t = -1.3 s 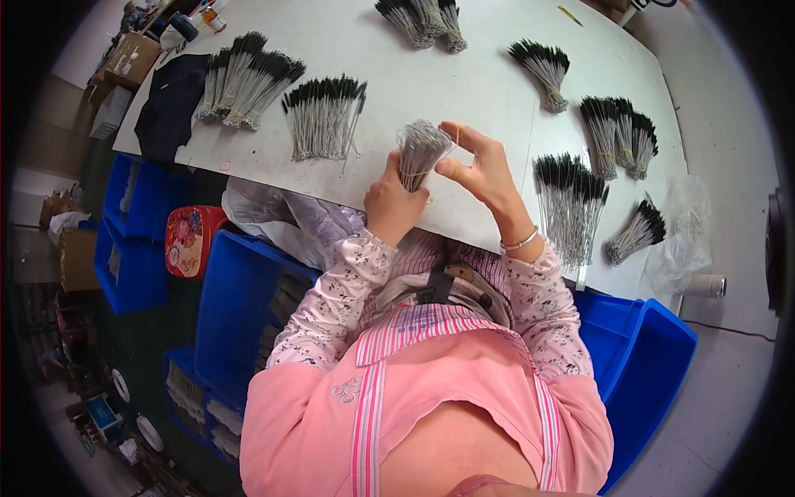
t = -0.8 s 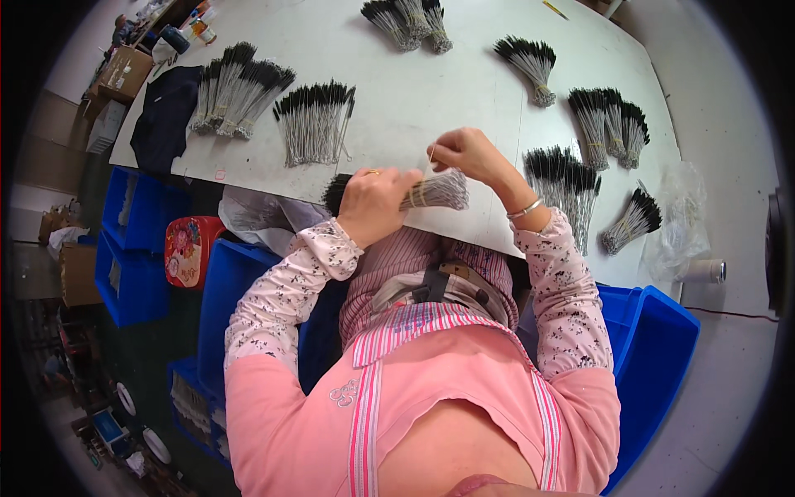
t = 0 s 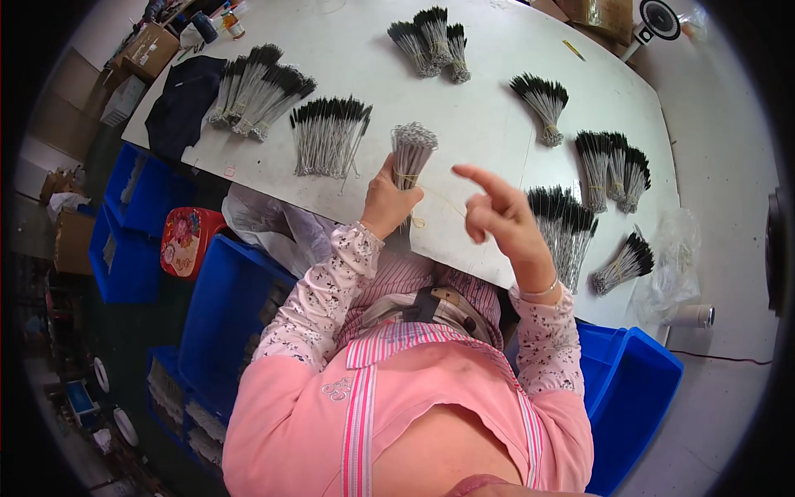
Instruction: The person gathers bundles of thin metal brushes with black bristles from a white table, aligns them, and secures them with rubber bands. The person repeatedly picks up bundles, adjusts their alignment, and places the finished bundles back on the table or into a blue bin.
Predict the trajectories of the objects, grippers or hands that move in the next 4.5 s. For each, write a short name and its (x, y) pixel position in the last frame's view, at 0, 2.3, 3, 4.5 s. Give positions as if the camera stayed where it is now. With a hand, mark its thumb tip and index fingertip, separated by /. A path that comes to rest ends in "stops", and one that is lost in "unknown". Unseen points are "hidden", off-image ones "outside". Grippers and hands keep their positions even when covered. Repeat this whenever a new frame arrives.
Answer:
bundle of black-bristled wire brushes: (407, 174) (482, 68) (491, 55) (484, 65)
bundle of black-bristled wire brushes: hidden hidden (259, 331) (282, 320)
yellow rubber band: (432, 183) (486, 91) hidden hidden
left hand: (415, 187)/(407, 159) (359, 264)/(349, 243) (277, 337)/(273, 335) (301, 303)/(291, 316)
right hand: (461, 210)/(451, 171) (475, 98)/(480, 101) (490, 76)/(499, 67) (509, 184)/(512, 187)

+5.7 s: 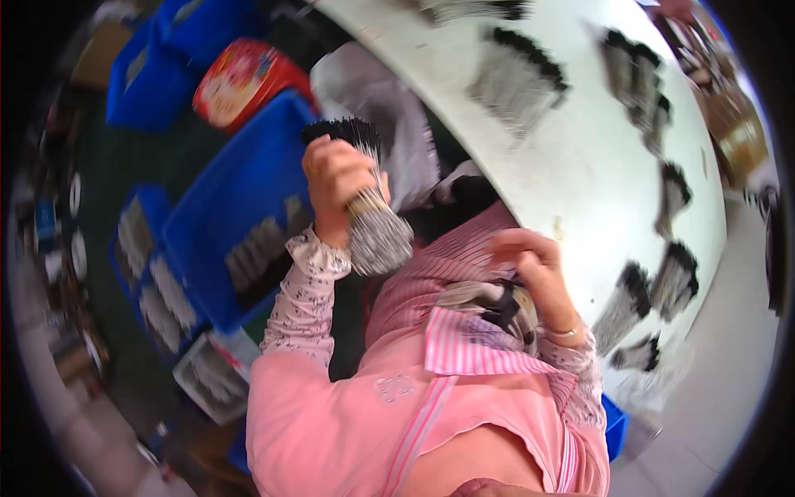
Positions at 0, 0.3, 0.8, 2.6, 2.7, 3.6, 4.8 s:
bundle of black-bristled wire brushes: (360, 193) (527, 169) (602, 218) (593, 224) (595, 225) (605, 213) (605, 168)
yellow rubber band: (366, 204) (472, 227) (577, 256) hidden hidden (583, 255) hidden
left hand: (381, 174)/(371, 180) (530, 192)/(548, 209) (579, 231)/(582, 243) (580, 232)/(580, 251) (581, 233)/(581, 251) (592, 234)/(589, 234) (612, 219)/(614, 194)
right hand: (518, 252)/(498, 238) (533, 254)/(512, 237) (574, 255)/(576, 249) (574, 273)/(578, 272) (575, 274)/(579, 273) (576, 282)/(582, 286) (587, 260)/(583, 256)

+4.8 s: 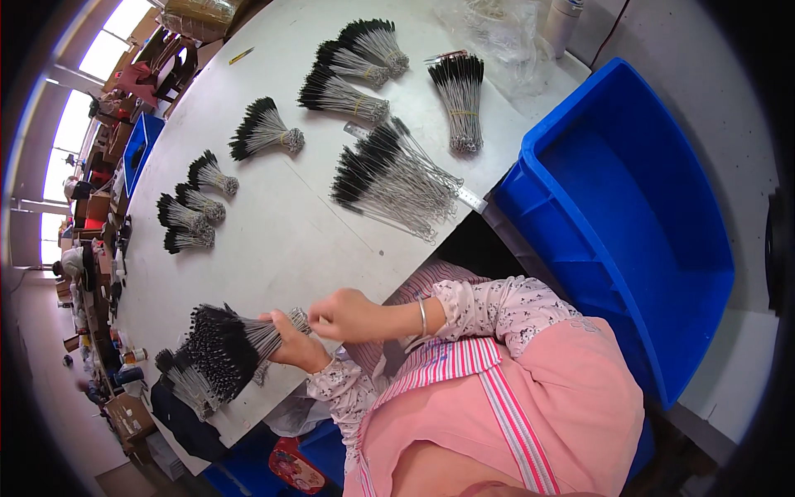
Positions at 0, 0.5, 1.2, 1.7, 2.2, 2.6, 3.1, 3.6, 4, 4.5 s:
bundle of black-bristled wire brushes: (245, 343) (248, 357) (281, 327) (283, 344) (270, 365) (283, 381) (262, 370) (248, 354) (247, 355) (239, 372)
yellow rubber band: hidden hidden hidden hidden (373, 392) (339, 359) (315, 332) (297, 320) (299, 314) (283, 316)
left hand: (276, 312)/(258, 317) (277, 321)/(270, 318) (305, 309)/(303, 311) (308, 323)/(302, 322) (303, 349)/(302, 347) (300, 355)/(302, 352) (290, 339)/(276, 337) (254, 324)/(257, 324) (254, 321)/(257, 319) (247, 342)/(245, 343)
right hand: (317, 328)/(318, 323) (348, 347)/(349, 342) (348, 315)/(350, 309) (341, 266)/(347, 271) (384, 386)/(388, 380) (362, 349)/(370, 339) (318, 318)/(327, 323) (309, 325)/(300, 304) (307, 317)/(304, 307) (323, 303)/(321, 299)

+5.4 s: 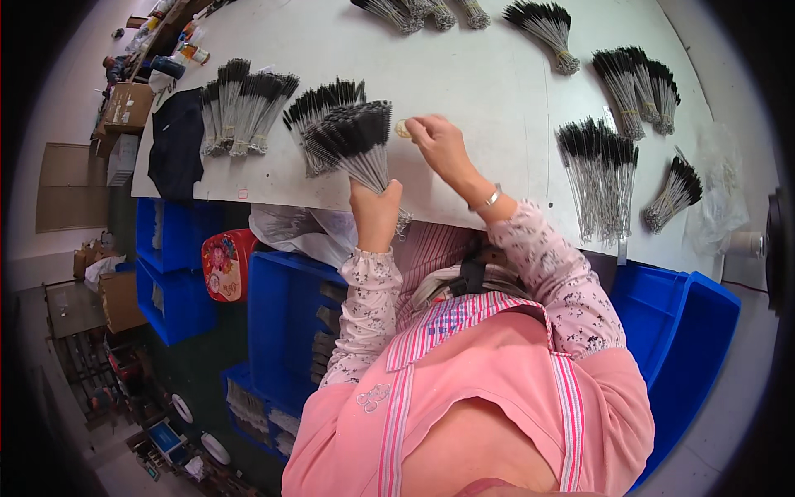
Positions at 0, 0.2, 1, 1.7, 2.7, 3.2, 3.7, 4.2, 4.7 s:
bundle of black-bristled wire brushes: (361, 155) (442, 150) (484, 158) (452, 158) (428, 163) (430, 167) (427, 165) (424, 167) (422, 171)
left hand: (394, 178)/(373, 164) (440, 182)/(421, 168) (498, 221)/(495, 205) (485, 211)/(486, 198) (471, 211)/(467, 195) (473, 209)/(469, 195) (471, 206)/(465, 191) stops
right hand: (405, 130)/(408, 125) (421, 168)/(422, 168) (479, 163)/(468, 158) (497, 172)/(489, 171) (484, 167)/(480, 171) (469, 171)/(474, 176) (471, 168)/(472, 174) (474, 169)/(473, 174) (471, 172)/(473, 181)

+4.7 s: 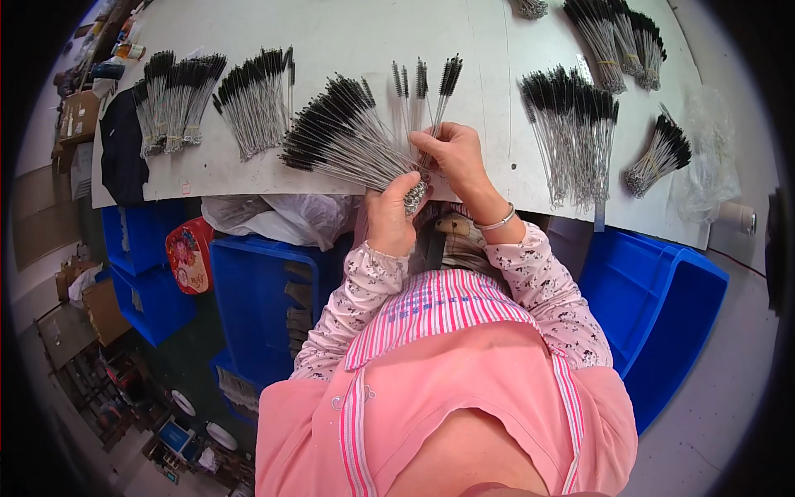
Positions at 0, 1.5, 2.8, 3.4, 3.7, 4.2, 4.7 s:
single black-bristled wire brush: hidden hidden (446, 102) (429, 102) (514, 116) (521, 118) (498, 104)
right hand: (418, 134)/(422, 143) (418, 155)/(423, 160) (419, 136)/(419, 149) (421, 135)/(429, 147) (500, 139)/(512, 144) (525, 142)/(532, 151) (484, 120)/(494, 133)

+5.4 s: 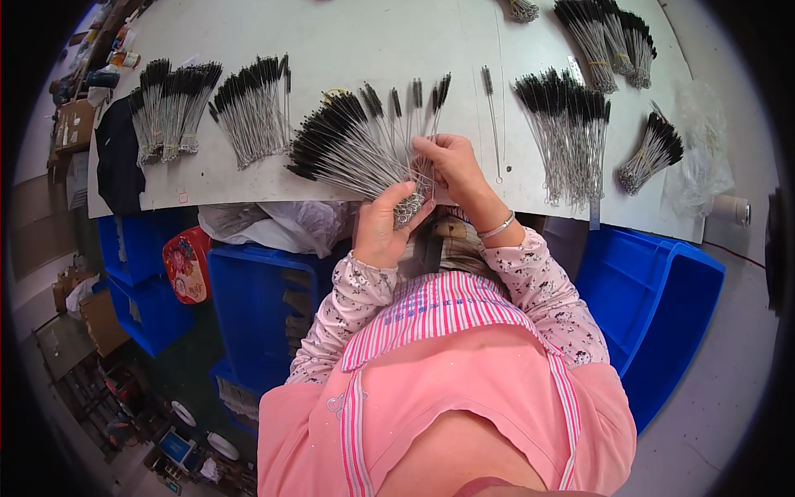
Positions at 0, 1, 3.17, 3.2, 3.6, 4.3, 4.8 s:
left hand: (408, 187)/(408, 179) (398, 198)/(405, 191) (406, 185)/(393, 159) (406, 185)/(392, 160) (409, 189)/(396, 161) (408, 189)/(398, 165) (405, 186)/(385, 162)
right hand: (415, 141)/(416, 154) (410, 146)/(414, 154) (404, 140)/(402, 146) (405, 141)/(404, 147) (393, 152)/(392, 148) (402, 144)/(398, 145) (406, 138)/(403, 139)

